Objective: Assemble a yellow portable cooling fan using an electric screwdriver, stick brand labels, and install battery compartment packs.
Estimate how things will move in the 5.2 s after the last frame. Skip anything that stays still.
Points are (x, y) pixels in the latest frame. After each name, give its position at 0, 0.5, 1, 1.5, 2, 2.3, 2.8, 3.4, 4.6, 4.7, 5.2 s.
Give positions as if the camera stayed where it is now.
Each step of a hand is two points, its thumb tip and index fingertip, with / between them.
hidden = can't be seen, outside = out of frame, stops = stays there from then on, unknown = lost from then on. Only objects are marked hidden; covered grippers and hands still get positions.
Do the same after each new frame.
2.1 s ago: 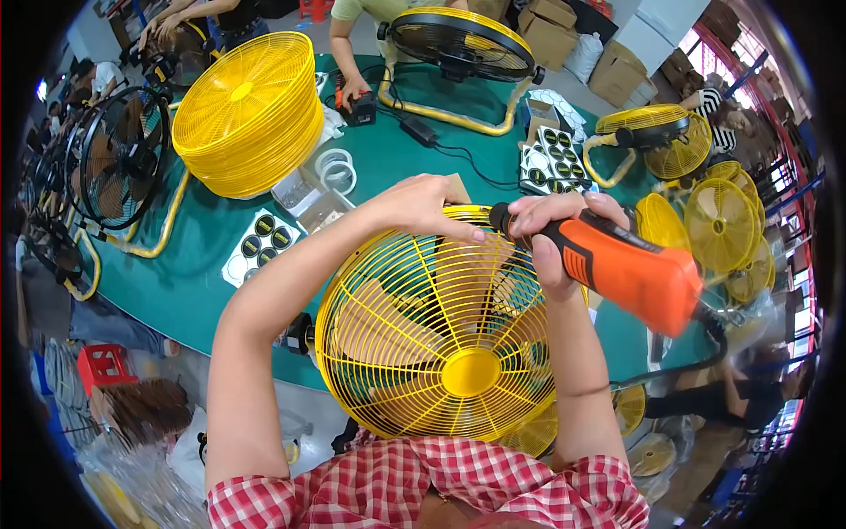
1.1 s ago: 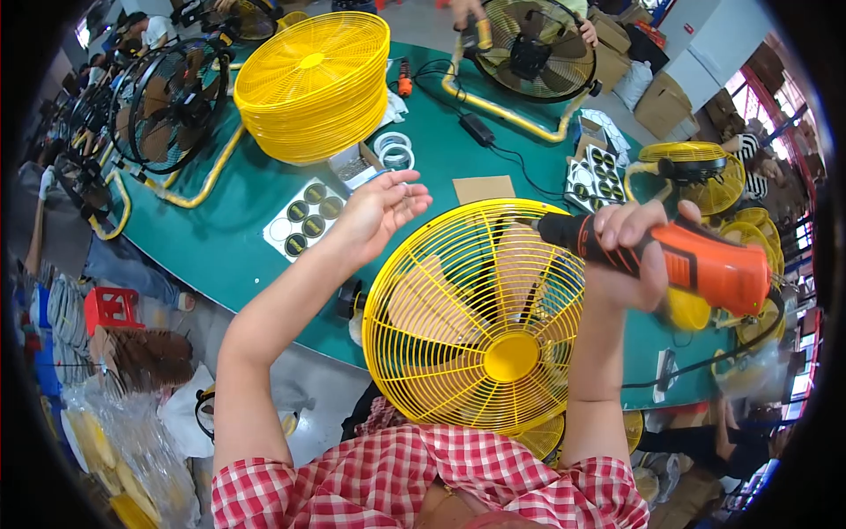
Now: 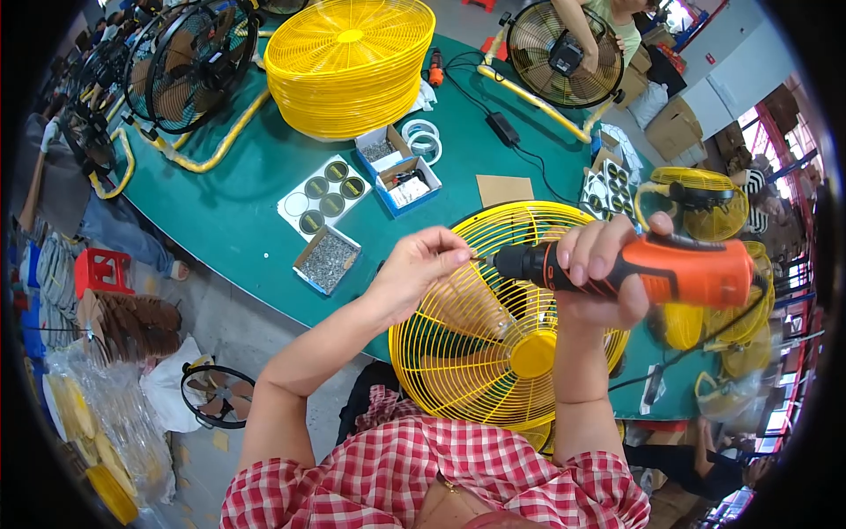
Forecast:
orange and black electric screwdriver: (628, 268) (593, 245) (538, 249) (558, 184) (592, 207) (576, 264) (535, 266) (472, 259) (449, 289) (456, 279) (496, 279)
left hand: (466, 250)/(469, 251) (470, 218)/(471, 214) (458, 214)/(450, 231) (422, 198)/(429, 198) (398, 260)/(409, 260) (409, 294)/(417, 290) (408, 301)/(409, 305) (399, 312)/(400, 293) (378, 324)/(387, 319) (383, 321)/(391, 319) (387, 327)/(393, 320)
right hand: (639, 283)/(660, 201) (529, 239)/(577, 194) (472, 223)/(477, 192) (577, 164)/(569, 163) (613, 202)/(601, 142) (587, 277)/(579, 184) (521, 294)/(511, 199) (409, 291)/(413, 235) (385, 319)/(377, 276) (389, 313)/(385, 272) (407, 285)/(424, 242)

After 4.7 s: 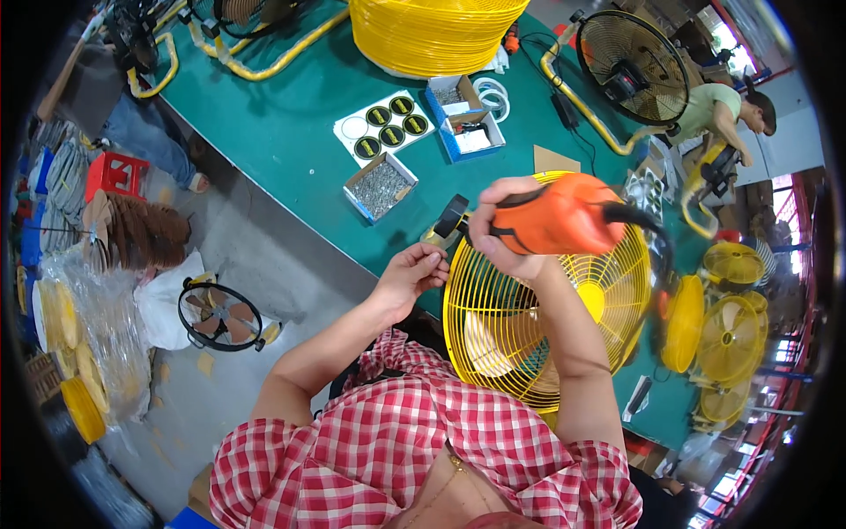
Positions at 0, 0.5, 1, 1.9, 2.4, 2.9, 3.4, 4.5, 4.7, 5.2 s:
orange and black electric screwdriver: (549, 218) (579, 230) (613, 350) (542, 328) (511, 320) (551, 338) (636, 429) (621, 431) (623, 412) (622, 384)
left hand: (436, 256)/(444, 255) (441, 262)/(447, 257) (455, 319)/(463, 312) (430, 329)/(438, 319) (464, 344)/(458, 348) (451, 326)/(453, 343) (486, 391)/(494, 387) (534, 379)/(537, 382) (540, 363)/(545, 361) (537, 355)/(541, 356)
right hand: (471, 239)/(482, 195) (492, 217)/(516, 179) (617, 364)/(651, 289) (473, 348)/(494, 311) (447, 346)/(451, 318) (473, 361)/(491, 324) (633, 440)/(667, 408) (608, 442)/(636, 419) (608, 416)/(632, 392) (589, 380)/(613, 354)

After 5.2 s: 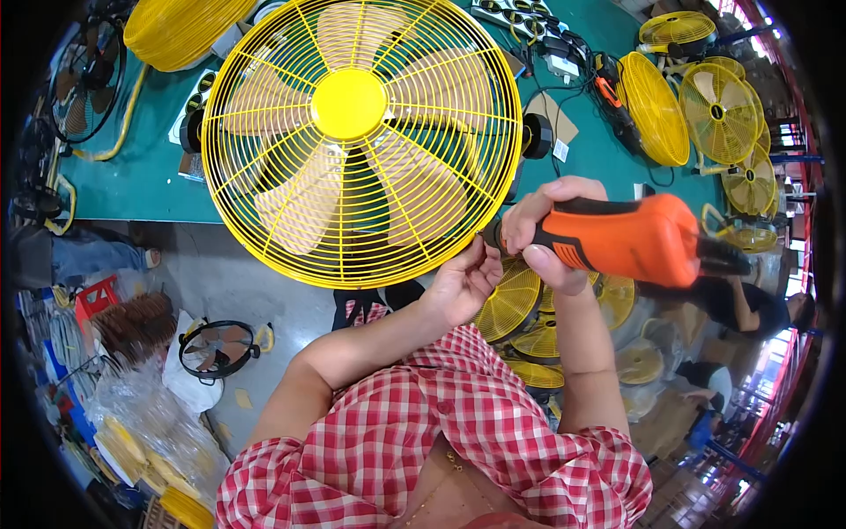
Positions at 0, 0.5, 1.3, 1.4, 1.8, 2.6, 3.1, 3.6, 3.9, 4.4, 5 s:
orange and black electric screwdriver: (601, 238) (556, 277) hidden hidden outside (116, 111) (109, 105) outside outside (528, 18) (521, 18)
left hand: (476, 238)/(485, 235) (453, 265)/(461, 251) (275, 231)/(280, 206) (256, 210)/(258, 188) (250, 157)/(243, 136) (268, 170)/(258, 151) (271, 161)/(262, 154) (236, 160)/(233, 155) (197, 236)/(197, 225) (272, 30)/(275, 29) (269, 27)/(267, 24)
right hand: (526, 253)/(552, 186) (473, 253)/(482, 235) unknown

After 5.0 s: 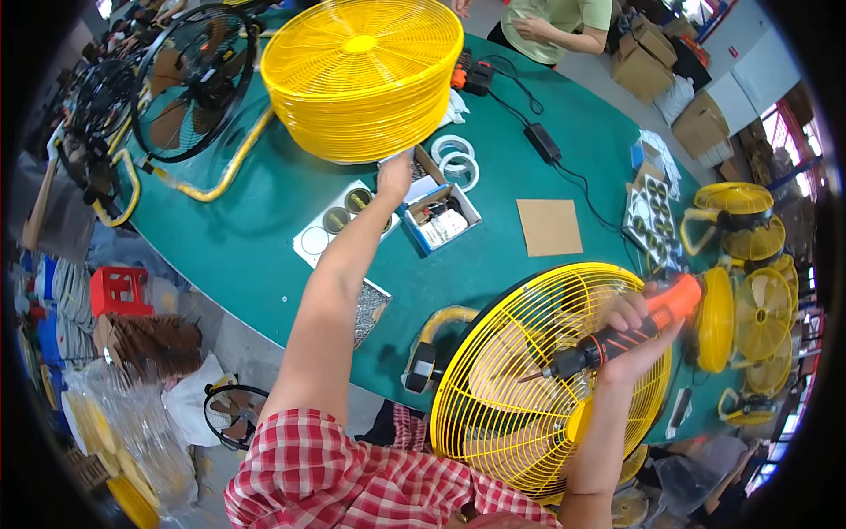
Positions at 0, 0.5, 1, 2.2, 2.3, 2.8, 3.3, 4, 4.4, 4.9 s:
orange and black electric screwdriver: (628, 329) (638, 340) (607, 496) (530, 395) (520, 413) (507, 444) (603, 399) (688, 496) (677, 497) (671, 508)
left hand: (408, 170)/(406, 166) (401, 305)/(407, 292) (436, 425)/(443, 414) (419, 379)/(442, 366) (420, 377)/(439, 365) (369, 298)/(367, 287) (365, 286)/(365, 286) (311, 252)/(317, 253) (303, 264)/(307, 255) (569, 446)/(572, 440)
right hand: (684, 313)/(655, 286) (674, 338)/(669, 284) (635, 517)/(673, 431) (447, 412)/(457, 362) (437, 421)/(440, 384) (452, 449)/(427, 422) (567, 413)/(592, 345) (695, 512)/(720, 481) (684, 510)/(709, 479) (669, 527)/(705, 487)

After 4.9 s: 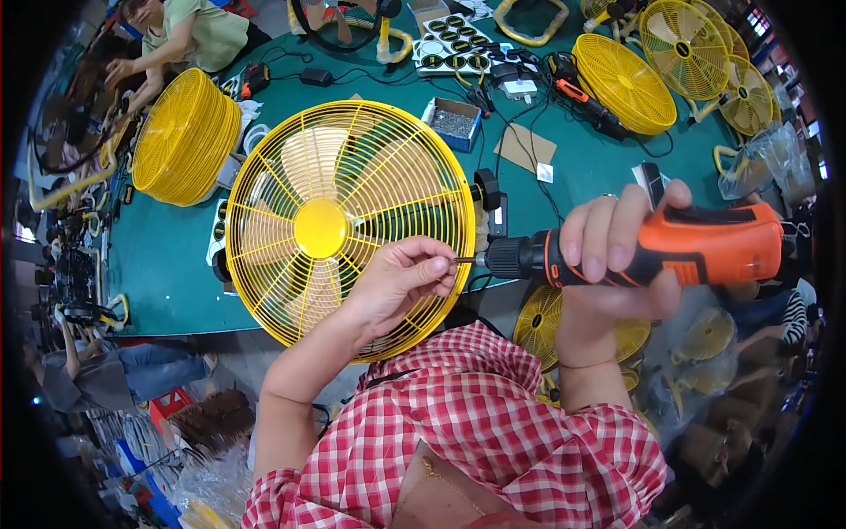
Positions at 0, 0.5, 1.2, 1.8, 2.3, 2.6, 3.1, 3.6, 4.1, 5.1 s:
orange and black electric screwdriver: (641, 249) (638, 240) (594, 194) (559, 187) (580, 153) (621, 168) (621, 163) (592, 117) (573, 66) (353, 46)
small metal screw: hidden hidden hidden hidden hidden (444, 219) (430, 222) (424, 218) (407, 152) hidden
left hand: (441, 261)/(449, 255) (447, 265)/(454, 261) (443, 208)/(463, 198) (435, 160)/(446, 141) (412, 155)/(427, 165) (415, 211)/(424, 203) (419, 229)/(430, 224) (411, 219)/(425, 223) (387, 158)/(389, 151) (375, 121)/(388, 89)
right hand: (678, 286)/(676, 175) (668, 272)/(664, 165) (554, 197)/(577, 134) (476, 200)/(489, 149) (524, 171)/(531, 113) (663, 176)/(638, 85) (656, 194)/(624, 64) (641, 122)/(592, 31) (578, 61)/outside (331, 109)/(320, 63)

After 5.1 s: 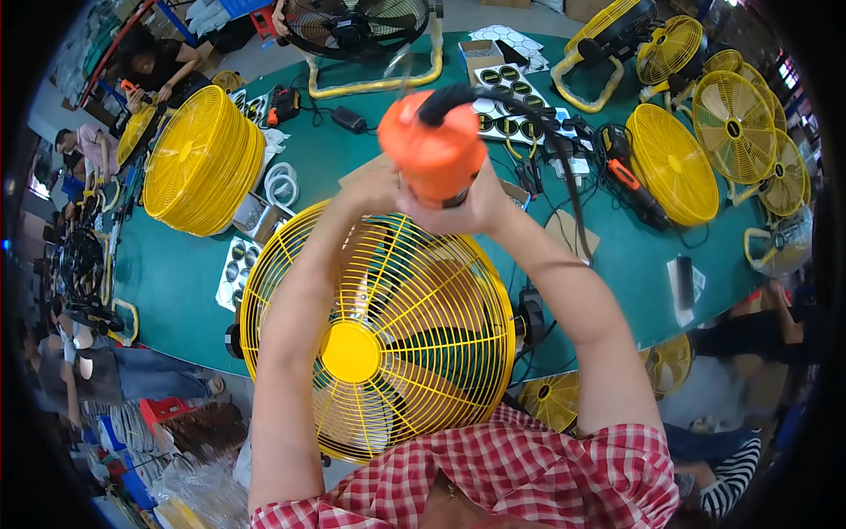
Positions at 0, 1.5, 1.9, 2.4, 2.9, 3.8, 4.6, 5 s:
orange and black electric screwdriver: (432, 152) hidden hidden hidden hidden hidden (564, 258) (564, 258)
white sheet of round black labels: (238, 272) (238, 272) (256, 274) (222, 270) (174, 311) (221, 261) (240, 274) (240, 274)
round black and yellow brand label: hidden hidden (266, 295) (249, 283) (191, 290) (219, 238) (310, 354) (364, 379)
left hand: (427, 202)/(440, 167) (251, 300)/(246, 291) (253, 280)/(233, 274) (223, 282)/(224, 281) (187, 322)/(185, 309) (230, 289)/(230, 279) (311, 366)/(311, 353) (362, 383)/(358, 377)
right hand: (405, 215)/(397, 162) (497, 255)/(496, 248) (416, 305)/(410, 297) (295, 268)/(282, 264) (197, 308)/(184, 291) (221, 231)/(228, 228) (325, 396)/(315, 383) (408, 392)/(415, 383)

